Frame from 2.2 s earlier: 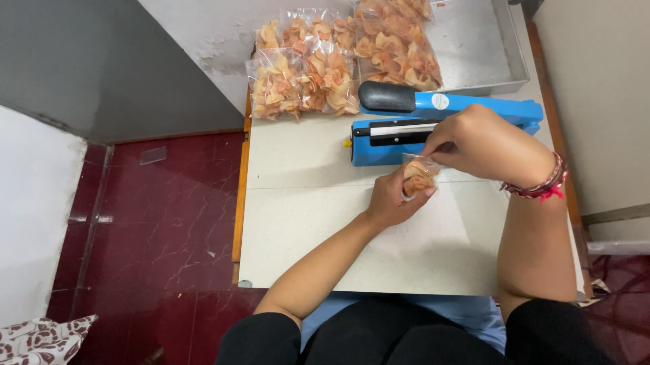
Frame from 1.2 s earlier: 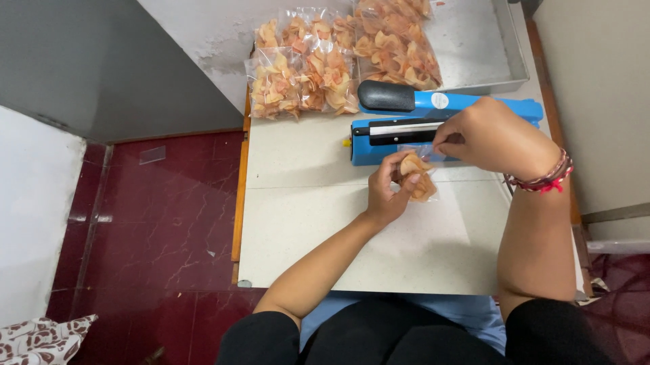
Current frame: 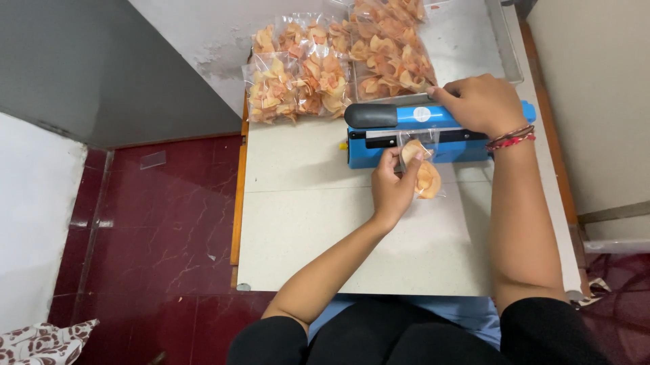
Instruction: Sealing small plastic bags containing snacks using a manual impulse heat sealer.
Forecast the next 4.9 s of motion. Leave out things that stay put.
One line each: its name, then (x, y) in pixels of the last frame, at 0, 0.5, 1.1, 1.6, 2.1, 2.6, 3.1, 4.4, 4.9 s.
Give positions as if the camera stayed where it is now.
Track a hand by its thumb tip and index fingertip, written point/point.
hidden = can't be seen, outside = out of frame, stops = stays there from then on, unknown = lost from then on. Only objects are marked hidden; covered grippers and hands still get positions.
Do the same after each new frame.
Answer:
left hand: (420, 155)/(409, 152) (420, 152)/(409, 151) (419, 152)/(407, 151) (418, 152)/(407, 151) (402, 155)/(403, 162) (403, 158)/(427, 166) (416, 176)/(425, 163) (422, 181)/(425, 168) (419, 189)/(418, 174)
right hand: (434, 92)/(441, 105) (434, 94)/(443, 102) (440, 87)/(455, 113) (435, 95)/(450, 110) (437, 91)/(449, 111) (442, 93)/(467, 122) (446, 93)/(471, 119) (454, 82)/(464, 113) (456, 92)/(457, 99)

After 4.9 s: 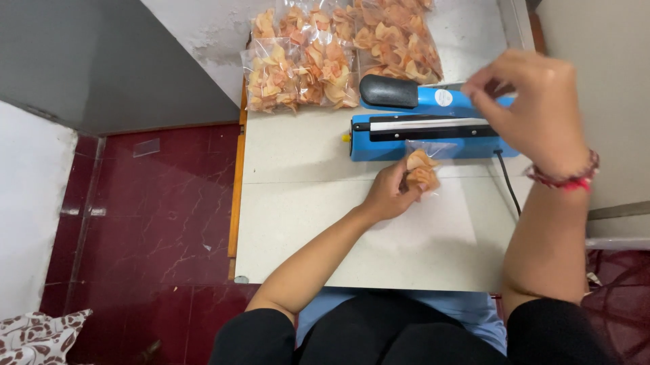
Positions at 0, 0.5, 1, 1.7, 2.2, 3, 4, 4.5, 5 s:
small clear bag of chips: (422, 170) (416, 173) (417, 177) (419, 176) (417, 174) (415, 172) (409, 179) (409, 179) (403, 174)
left hand: (423, 184)/(423, 168) (421, 187)/(418, 160) (422, 190)/(419, 165) (424, 189)/(420, 168) (425, 186)/(419, 160) (423, 183)/(419, 162) (419, 186)/(408, 179) (411, 179)/(406, 178) (404, 180)/(403, 167)
right hand: (469, 84)/(470, 91) (425, 148)/(428, 154) (419, 147)/(417, 153) (418, 141)/(422, 149) (420, 147)/(420, 151) (444, 145)/(443, 153) (411, 150)/(424, 166) (412, 144)/(429, 165) (400, 147)/(434, 158)

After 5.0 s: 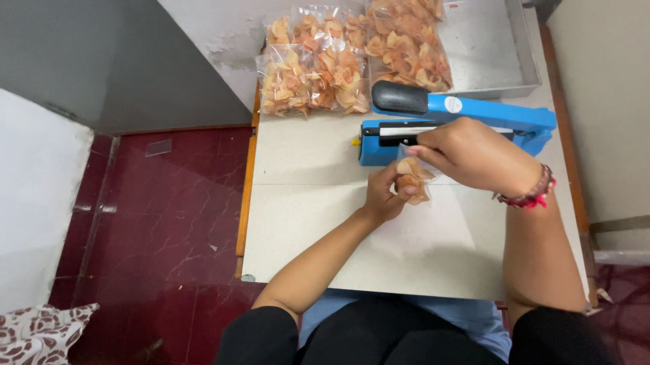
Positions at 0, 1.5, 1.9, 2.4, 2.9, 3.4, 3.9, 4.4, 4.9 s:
small clear bag of chips: (413, 178) (288, 26) stops
small clear bag of chips: (432, 10) (432, 10) (432, 10) (432, 10) outside outside (473, 59) (415, 185) (418, 187)
left hand: (414, 185)/(413, 173) (289, 21)/(261, 15) (354, 124)/(343, 117) (401, 170)/(387, 189) (416, 181)/(390, 195) (411, 179)/(389, 193) (409, 196)/(393, 168) (421, 182)/(430, 166) (428, 176)/(430, 165)
right hand: (411, 151)/(445, 163) (483, 168)/(480, 156) (499, 122)/(503, 108) (486, 0)/outside (448, 19)/(439, 5) outside (569, 75)/(526, 38) (462, 179)/(436, 170) (432, 169)/(436, 165)

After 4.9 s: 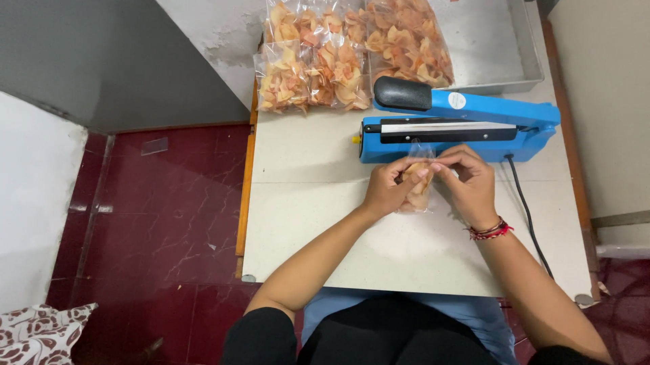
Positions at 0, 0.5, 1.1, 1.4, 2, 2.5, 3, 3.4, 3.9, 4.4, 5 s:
small clear bag of chips: (417, 182) (418, 182) (426, 184) (426, 184) (426, 181) (428, 181) (432, 178) (432, 172) (432, 168) stops
left hand: (427, 171)/(429, 160) (422, 166)/(428, 159) (426, 168)/(429, 161) (425, 166)/(429, 160) (408, 151)/(429, 156) (417, 158)/(422, 157) (426, 174)/(424, 157) (431, 176)/(428, 164) (432, 164)/(430, 159) stops
right hand: (431, 164)/(435, 160) (438, 162)/(441, 164) (441, 161)/(444, 165) (441, 161)/(445, 164) (445, 160)/(446, 158) (445, 161)/(446, 157) (454, 154)/(455, 154) (468, 147)/(467, 136) (515, 64)/(513, 59) (455, 81)/(477, 118) (454, 87)/(488, 121)

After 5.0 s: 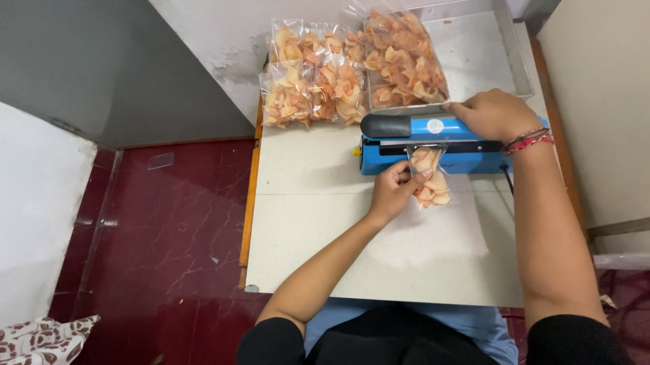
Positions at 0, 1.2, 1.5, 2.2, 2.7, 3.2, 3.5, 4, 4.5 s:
left hand: (428, 172)/(427, 170) (395, 162)/(410, 177) (401, 163)/(410, 177) stops
right hand: (448, 103)/(481, 135) (449, 101)/(481, 137) (451, 101)/(484, 135) (448, 101)/(476, 136) (433, 114)/(478, 140) stops

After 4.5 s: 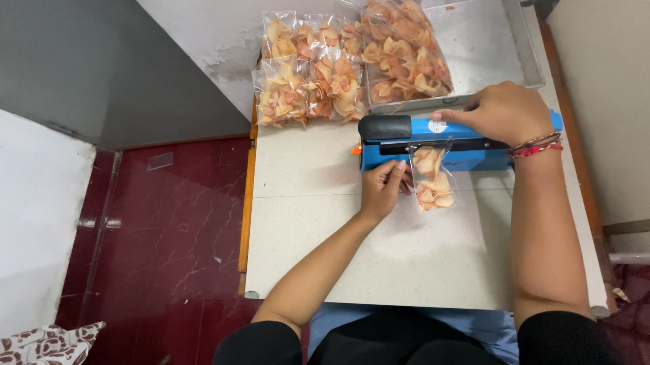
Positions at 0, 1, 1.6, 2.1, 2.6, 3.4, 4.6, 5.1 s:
small clear bag of chips: (432, 177) (431, 176) (432, 178) (435, 182) (434, 184) (430, 192) (424, 185) (423, 180)
left hand: (404, 164)/(413, 175) (424, 186)/(424, 190) (430, 191)/(435, 174) (434, 199)/(435, 183) (427, 210)/(433, 180) (425, 213)/(431, 181) (432, 205)/(425, 178) (428, 199)/(424, 181)
right hand: (433, 113)/(484, 138) (433, 113)/(484, 136) (433, 113)/(489, 133) (447, 100)/(488, 124) (455, 164)/(455, 152) (440, 165)/(433, 179) (451, 163)/(447, 171) (457, 149)/(451, 157)

